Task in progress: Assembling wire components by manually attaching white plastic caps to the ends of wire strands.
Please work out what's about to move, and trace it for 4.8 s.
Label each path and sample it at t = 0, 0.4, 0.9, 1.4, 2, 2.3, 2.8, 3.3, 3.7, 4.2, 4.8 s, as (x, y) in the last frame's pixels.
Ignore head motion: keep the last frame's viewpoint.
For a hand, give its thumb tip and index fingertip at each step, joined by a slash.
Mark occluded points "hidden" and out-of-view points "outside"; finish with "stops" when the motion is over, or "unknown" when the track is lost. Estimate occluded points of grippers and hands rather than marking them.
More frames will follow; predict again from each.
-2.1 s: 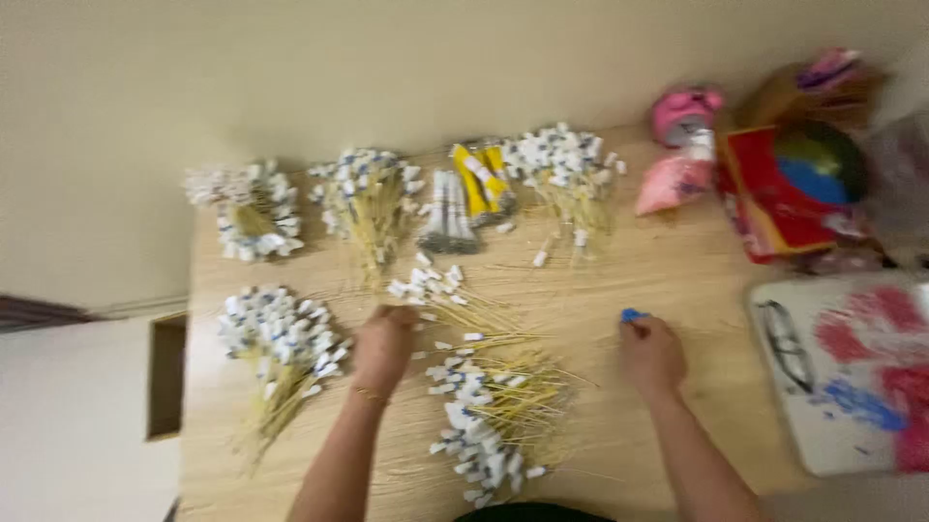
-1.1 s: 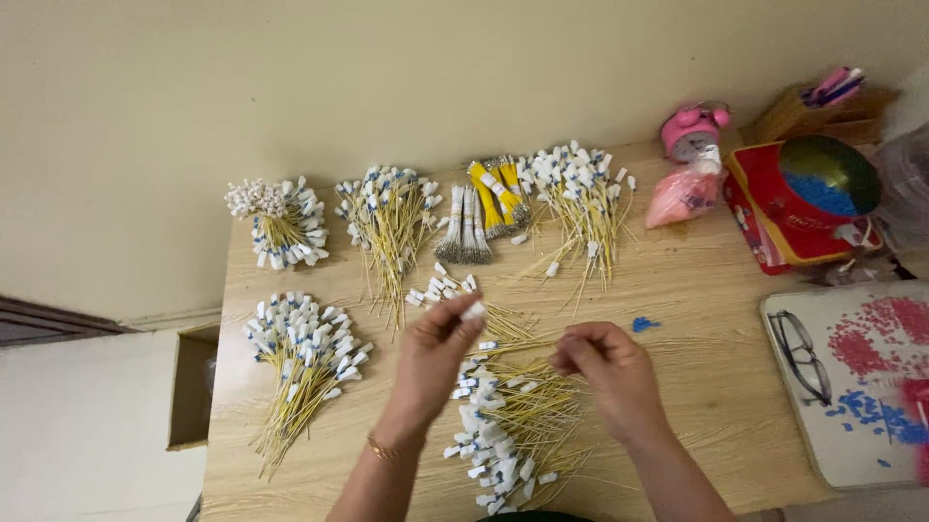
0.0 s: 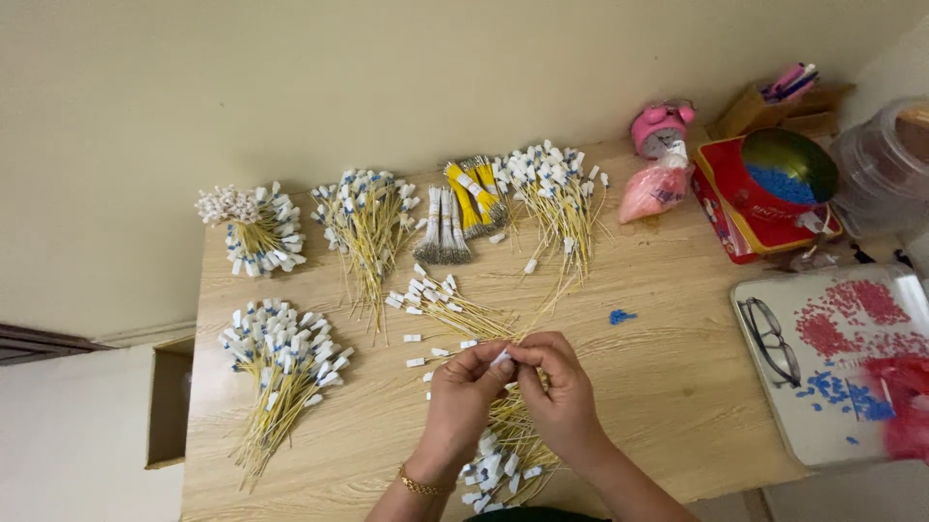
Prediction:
yellow wire with white connector: (525, 334) (469, 370) hidden hidden hidden hidden hidden hidden hidden hidden hidden
yellow wire with white connector: (433, 338) (433, 338) (413, 338) (456, 336) (518, 335) (515, 331) (508, 338) hidden hidden hidden hidden
yellow wire with white connector: hidden hidden hidden hidden hidden hidden hidden hidden (424, 321) (449, 331) (471, 331)
left hand: (508, 366)/(512, 350) (456, 387)/(455, 366) (408, 350)/(409, 336) (438, 349)/(439, 333) (500, 374)/(506, 354) (500, 370)/(507, 351) (491, 369)/(500, 358) (413, 326)/(410, 312) (420, 331)/(414, 321) (443, 334)/(444, 319) (458, 341)/(460, 325)
right hand: (519, 370)/(508, 357) (628, 332)/(624, 321) (633, 329)/(634, 328) (533, 351)/(533, 330) (515, 366)/(508, 352) (514, 372)/(506, 350) (504, 384)/(495, 357) (600, 352)/(600, 337) (620, 326)/(621, 315) (623, 326)/(624, 310) (531, 356)/(525, 342)

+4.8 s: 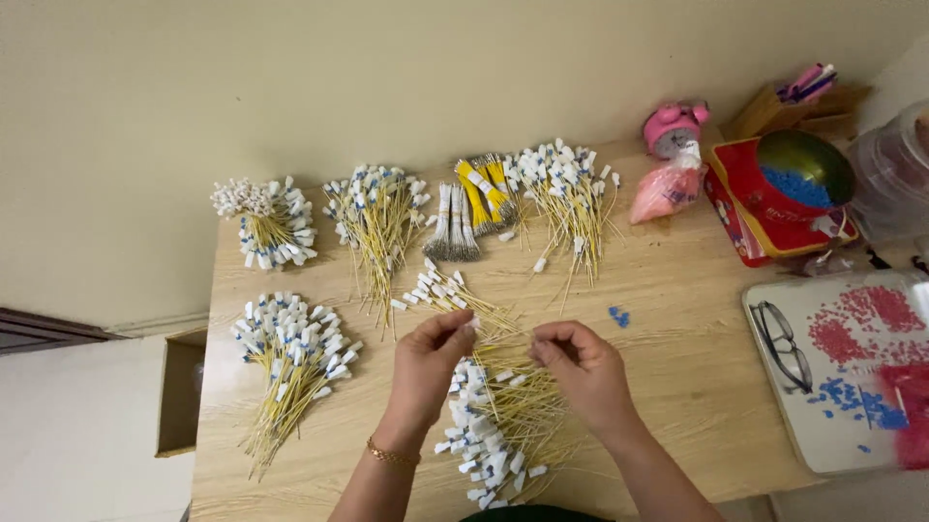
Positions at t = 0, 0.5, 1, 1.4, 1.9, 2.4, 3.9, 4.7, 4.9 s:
yellow wire with white connector: (482, 325) (529, 326) (530, 325) (527, 322) (511, 321) (492, 376) hidden hidden hidden
yellow wire with white connector: hidden hidden hidden hidden hidden hidden (457, 321) (533, 334) (535, 335)
left hand: (469, 334)/(471, 318) (509, 368)/(513, 343) (502, 361)/(503, 342) (504, 357)/(507, 339) (486, 347)/(494, 329) (461, 392)/(468, 384) (428, 329)/(438, 321) (510, 374)/(520, 361) (512, 370)/(524, 358)
right hand: (541, 351)/(536, 337) (521, 358)/(515, 346) (514, 364)/(508, 337) (522, 355)/(509, 335) (499, 371)/(493, 322) (496, 377)/(497, 386) (625, 329)/(631, 329) (522, 365)/(512, 352) (519, 374)/(512, 353)

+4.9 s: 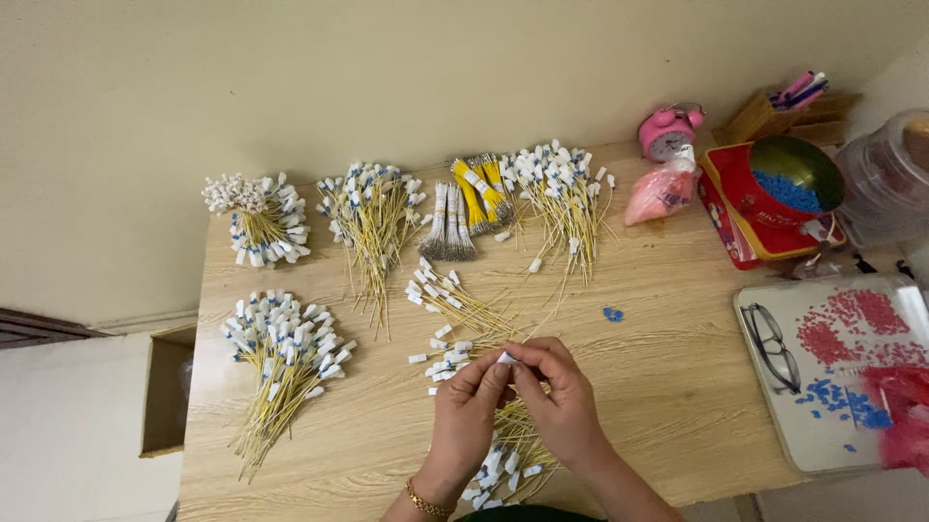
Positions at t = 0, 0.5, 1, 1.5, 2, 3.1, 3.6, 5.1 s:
yellow wire with white connector: (530, 335) (507, 378) hidden hidden hidden hidden hidden hidden
yellow wire with white connector: hidden hidden (455, 329) (485, 331) (520, 326) (516, 362) hidden hidden
left hand: (506, 369)/(518, 357) (495, 384)/(488, 378) (449, 342)/(441, 331) (469, 342)/(476, 326) (499, 365)/(501, 343) (496, 376)/(503, 370) (435, 289)/(438, 276) (474, 289)/(478, 278)
right hand: (514, 373)/(506, 352) (539, 384)/(526, 366) (621, 330)/(625, 323) (618, 319)/(622, 322) (519, 359)/(513, 344) (508, 383)/(500, 369) (592, 357)/(589, 342) (607, 327)/(606, 323)

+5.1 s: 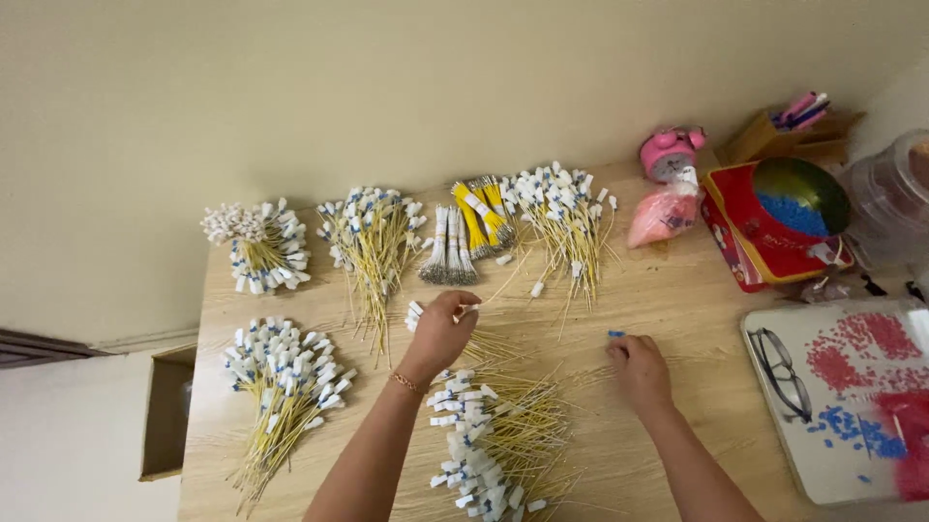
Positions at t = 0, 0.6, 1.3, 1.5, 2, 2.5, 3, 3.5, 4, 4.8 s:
yellow wire with white connector: (491, 294) (519, 324) (532, 350) (523, 380) hidden hidden hidden hidden hidden hidden
yellow wire with white connector: hidden hidden hidden hidden hidden (485, 317) (525, 338) (533, 356) (534, 369) (519, 401)
left hand: (476, 317)/(480, 304) (504, 359)/(509, 349) (515, 389)/(521, 371) (504, 406)/(508, 398) (466, 350)/(467, 335) (483, 335)/(481, 324) (517, 376)/(528, 369) (529, 408)/(537, 376) (518, 410)/(530, 387) (486, 420)/(492, 403)
right hand: (613, 353)/(612, 349) (531, 361)/(525, 345) (522, 393)/(509, 369) (521, 410)/(505, 392) (625, 374)/(628, 361) (614, 346)/(622, 347) (530, 373)/(522, 359) (536, 401)/(521, 375) (527, 407)/(516, 384) (565, 375)/(561, 359)

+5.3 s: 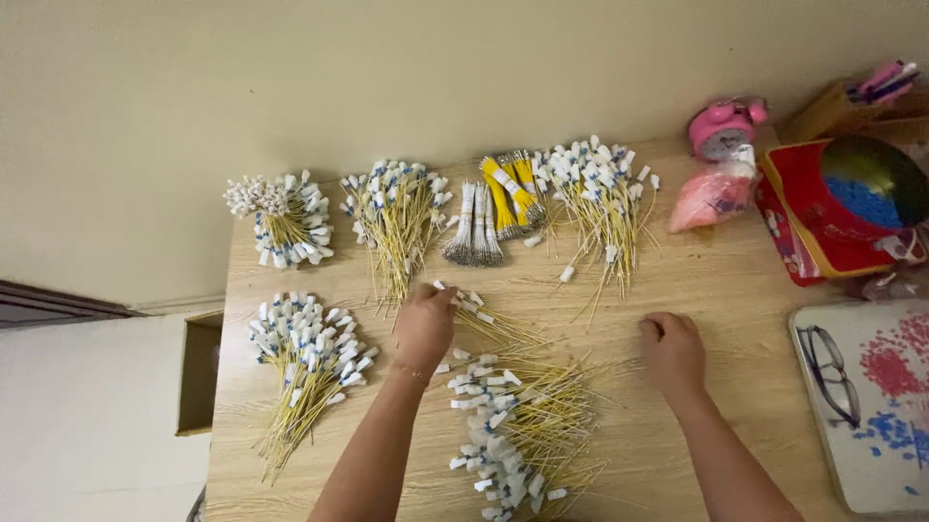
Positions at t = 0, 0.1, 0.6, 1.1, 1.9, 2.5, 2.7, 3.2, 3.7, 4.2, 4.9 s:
yellow wire with white connector: hidden hidden hidden (503, 327) (536, 355) (554, 366) (549, 365) (530, 396) hidden hidden hidden
small blue plastic clip: hidden hidden (648, 320) (649, 328) (651, 344) stops
left hand: (453, 309)/(455, 295) (457, 305)/(462, 292) (471, 301)/(470, 298) (503, 343)/(499, 318) (527, 395)/(537, 378) (542, 417)/(557, 387) (541, 419)/(553, 384) (500, 415)/(509, 401) (480, 328)/(478, 315) (491, 325)/(486, 319) (528, 383)/(530, 360)
right hand: (644, 328)/(647, 322) (645, 326)/(648, 321) (651, 340)/(655, 330) (616, 351)/(621, 321) (561, 401)/(555, 385) (558, 407)/(547, 392) (548, 420)/(538, 388) (573, 376)/(569, 365) (613, 317)/(618, 312) (611, 317)/(614, 306) (540, 384)/(536, 366)

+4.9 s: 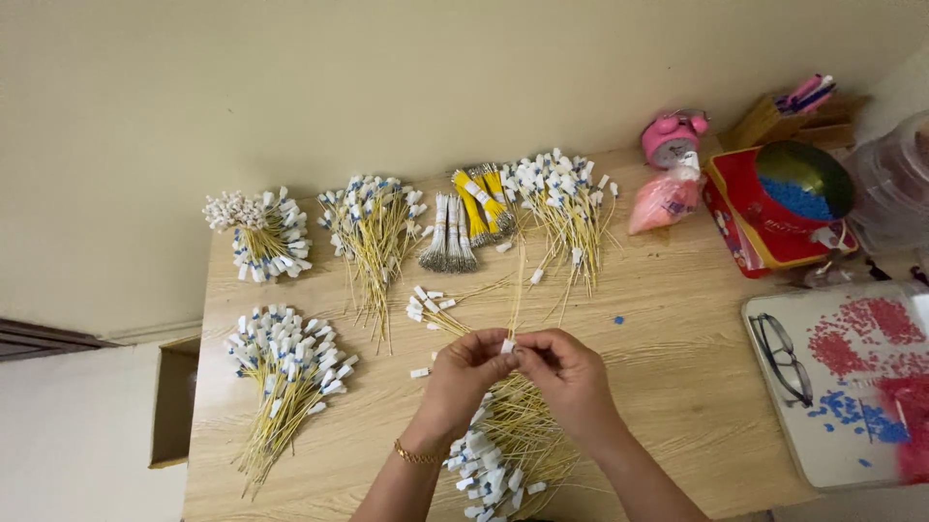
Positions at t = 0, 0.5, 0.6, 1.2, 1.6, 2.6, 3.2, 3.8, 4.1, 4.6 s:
yellow wire with white connector: (514, 315) (526, 340) (528, 345) (509, 392) hidden hidden hidden hidden hidden hidden
yellow wire with white connector: hidden hidden hidden hidden hidden (525, 320) (531, 334) (538, 348) (539, 347) (471, 357)
small blue plastic clip: (618, 319) (618, 319) (618, 319) (618, 319) (617, 314) hidden hidden (519, 372) hidden hidden
left hand: (512, 360)/(513, 341) (524, 390)/(530, 368) (522, 393)/(527, 372) (494, 407)/(495, 393) (440, 312)/(441, 301) (509, 362)/(513, 349) (519, 379)/(522, 360) (517, 383)/(525, 365) (517, 379)/(524, 363) (462, 371)/(457, 354)
right hand: (522, 359)/(518, 344) (534, 386)/(518, 366) (537, 399)/(518, 374) (539, 391)/(531, 372) (618, 318)/(624, 324) (516, 353)/(511, 340) (526, 369)/(514, 356) (528, 373)/(517, 372) (526, 381)/(511, 368) (623, 326)/(633, 319)

